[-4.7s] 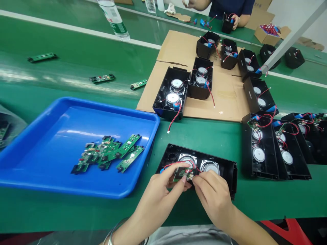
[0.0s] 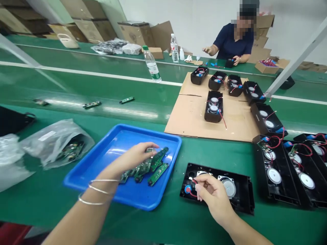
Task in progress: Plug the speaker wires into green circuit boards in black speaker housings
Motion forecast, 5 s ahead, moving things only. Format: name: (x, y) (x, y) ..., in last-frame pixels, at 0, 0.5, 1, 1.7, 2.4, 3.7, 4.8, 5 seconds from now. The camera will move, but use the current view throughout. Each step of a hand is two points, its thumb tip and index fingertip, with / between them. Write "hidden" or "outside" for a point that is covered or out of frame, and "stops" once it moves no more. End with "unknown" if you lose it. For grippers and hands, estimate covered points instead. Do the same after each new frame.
green circuit board: (152, 150) (180, 191) (178, 190) (183, 190) (192, 210) (206, 186) (207, 190) (207, 189)
left hand: (159, 152)/(157, 147) (176, 187)/(175, 183) (173, 199)/(171, 194) (178, 202)/(177, 200) (200, 216)/(196, 202) (211, 193)/(211, 183) (209, 191)/(212, 182) (209, 191)/(213, 182)
right hand: (194, 186)/(191, 185) (189, 197)/(186, 202) (189, 194)/(185, 201) (191, 193)/(185, 202) (233, 203)/(223, 207) (217, 191)/(215, 199) stops

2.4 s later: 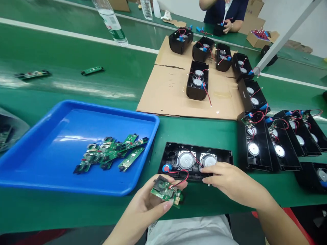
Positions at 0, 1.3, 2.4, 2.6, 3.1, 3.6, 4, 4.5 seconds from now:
green circuit board: (167, 191) (185, 166) (187, 169) (186, 168) (176, 173) (185, 162) stops
left hand: (175, 196)/(173, 182) (190, 172)/(191, 162) (188, 170)/(193, 160) (189, 169)/(194, 161) (180, 178)/(182, 168) (188, 166)/(188, 156) (188, 166)/(188, 160) (188, 167)/(190, 164)
right hand: (214, 178)/(203, 183) (197, 169)/(195, 176) (198, 167)/(195, 175) (196, 167)/(193, 176) (202, 161)/(195, 160) (207, 166)/(201, 164) (201, 168)/(194, 169) (197, 163)/(194, 168)

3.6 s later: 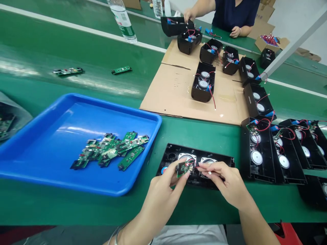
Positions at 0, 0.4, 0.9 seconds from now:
left hand: (188, 172)/(189, 160) (188, 172)/(189, 165) (188, 173)/(191, 169)
right hand: (208, 173)/(202, 171) (202, 175)/(195, 176) (198, 170)/(194, 174)

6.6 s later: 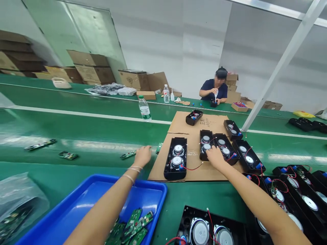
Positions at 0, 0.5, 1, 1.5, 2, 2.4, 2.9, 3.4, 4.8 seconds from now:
black speaker housing: (206, 144) (206, 159) stops
green circuit board: (159, 148) (151, 151) (140, 177) (110, 244) outside outside outside outside outside
right hand: (206, 159)/(208, 156) (217, 211)/(210, 207) outside outside outside outside outside outside (214, 244)/outside

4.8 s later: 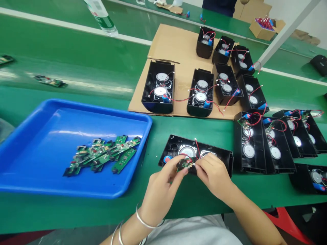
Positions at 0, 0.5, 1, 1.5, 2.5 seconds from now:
green circuit board: (185, 164) (184, 166) (176, 163) (182, 157) (187, 164)
left hand: (185, 169)/(187, 158) (183, 171)/(188, 164) (177, 167)/(178, 160) (183, 160)/(180, 156) (185, 166)/(186, 167)
right hand: (197, 164)/(195, 171) (194, 164)/(193, 165) (193, 152)/(194, 148) (201, 166)/(196, 164) (197, 162)/(195, 167)

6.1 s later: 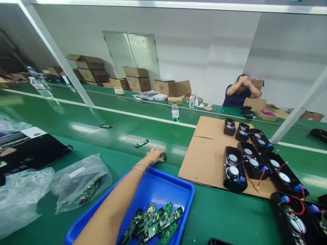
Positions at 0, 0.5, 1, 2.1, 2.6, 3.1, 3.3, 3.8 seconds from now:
green circuit board: (142, 143) (154, 143) (163, 211) outside outside outside outside outside
left hand: (166, 155)/(165, 152) (159, 140)/(157, 140) (167, 213)/(162, 214) outside outside outside outside outside

